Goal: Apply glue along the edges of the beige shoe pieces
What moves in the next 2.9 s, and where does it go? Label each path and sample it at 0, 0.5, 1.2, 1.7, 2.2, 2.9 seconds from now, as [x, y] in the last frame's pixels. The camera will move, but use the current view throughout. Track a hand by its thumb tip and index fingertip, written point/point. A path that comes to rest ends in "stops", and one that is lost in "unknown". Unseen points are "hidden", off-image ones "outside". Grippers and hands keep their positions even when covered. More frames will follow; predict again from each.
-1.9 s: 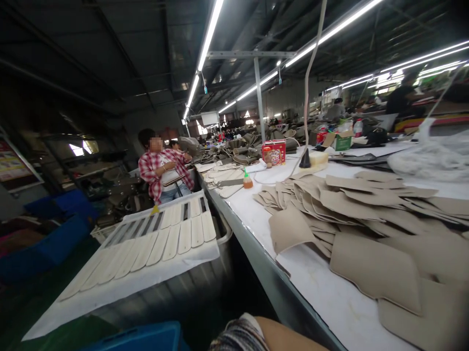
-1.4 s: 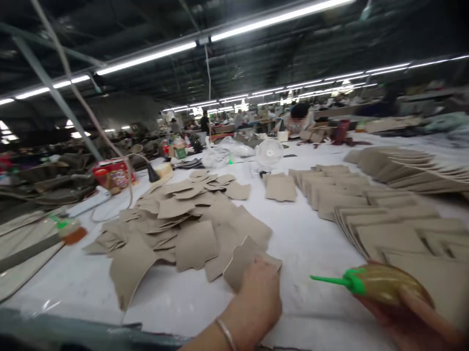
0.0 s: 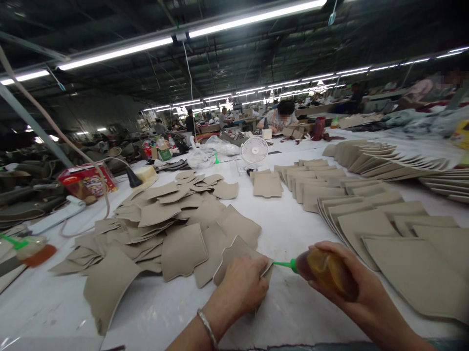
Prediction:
glue squeeze bottle with green nozzle: [325, 271] [327, 281] [326, 304] [326, 305] [325, 295] [346, 266]
beige shoe piece: [242, 267] [243, 268] [243, 271] [243, 271] [243, 271] [249, 278]
left hand: [257, 279]/[265, 274] [260, 279]/[268, 271] [260, 274]/[271, 262] [261, 274]/[269, 261] [261, 275]/[269, 261] [240, 249]/[243, 247]
right hand: [312, 278]/[317, 252] [316, 282]/[319, 257] [320, 305]/[319, 272] [320, 311]/[320, 277] [319, 300]/[320, 270] [350, 260]/[336, 248]

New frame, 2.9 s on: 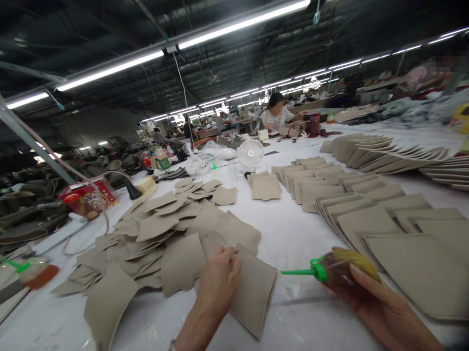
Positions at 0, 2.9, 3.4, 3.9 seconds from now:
glue squeeze bottle with green nozzle: [346, 269] [372, 275] [368, 276] [362, 282]
beige shoe piece: [248, 288] hidden hidden [249, 277]
right hand: [348, 263]/[335, 250] [413, 279]/[354, 258] [405, 280]/[354, 261] [373, 285]/[360, 254]

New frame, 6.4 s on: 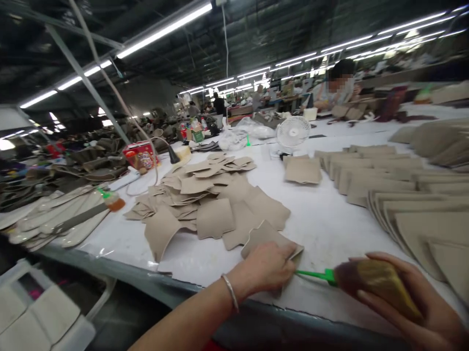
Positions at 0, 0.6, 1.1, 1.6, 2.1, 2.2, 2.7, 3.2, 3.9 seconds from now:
glue squeeze bottle with green nozzle: hidden [370, 296] [374, 299] [373, 296] [377, 288] [377, 289] [381, 288] [380, 281] [385, 269]

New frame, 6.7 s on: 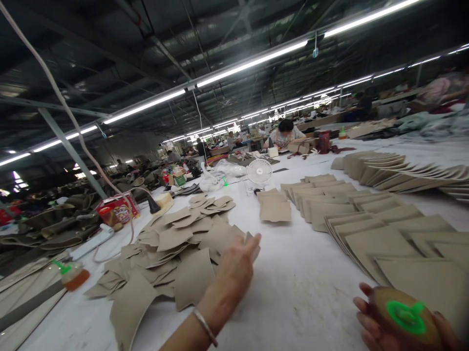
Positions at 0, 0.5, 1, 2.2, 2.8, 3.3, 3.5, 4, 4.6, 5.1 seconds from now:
glue squeeze bottle with green nozzle: hidden [393, 315] [378, 313] [336, 304] [340, 308] [340, 301] [342, 316] [340, 321] [341, 344] [336, 305]
beige shoe piece: [236, 246] [264, 326] [259, 315] [249, 308] [250, 307] [250, 309] stops
left hand: [243, 257]/[259, 238] [259, 317]/[262, 300] outside/[282, 322] [267, 319]/[278, 319] [269, 318]/[278, 317] [268, 316]/[278, 315] [268, 317]/[278, 316] [267, 317]/[277, 317] [266, 314]/[278, 308] [266, 313]/[280, 309]

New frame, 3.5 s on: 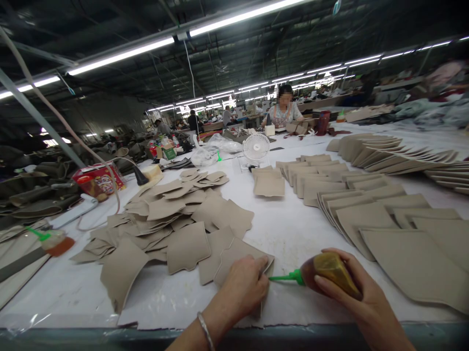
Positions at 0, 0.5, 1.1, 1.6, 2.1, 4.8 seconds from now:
glue squeeze bottle with green nozzle: [329, 274] [326, 278] [324, 295] [323, 265] [322, 252] hidden
beige shoe piece: [243, 270] [243, 272] [242, 273] [242, 271] [242, 271] [270, 198]
beige shoe piece: [235, 217] [235, 217] [235, 217] [235, 217] [235, 217] [268, 265]
left hand: [260, 276]/[268, 275] [259, 276]/[267, 276] [257, 274]/[268, 269] [258, 273]/[270, 270] [259, 273]/[273, 263] [250, 278]/[257, 284]
right hand: [317, 269]/[325, 253] [318, 277]/[322, 258] [315, 288]/[316, 266] [314, 266]/[320, 248] [314, 254]/[320, 240] unknown

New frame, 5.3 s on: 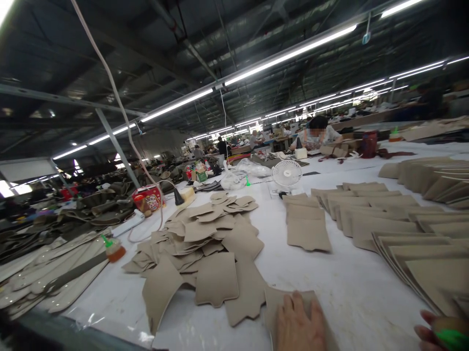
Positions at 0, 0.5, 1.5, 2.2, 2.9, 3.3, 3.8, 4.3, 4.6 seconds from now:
glue squeeze bottle with green nozzle: hidden [450, 345] [386, 331] [400, 337] [391, 332] [389, 336] outside outside outside
beige shoe piece: [297, 317] [275, 311] stops
left hand: outside/[313, 302] [304, 347]/[302, 329] [299, 330]/[307, 317] [301, 329]/[307, 312] [300, 327]/[305, 311] stops

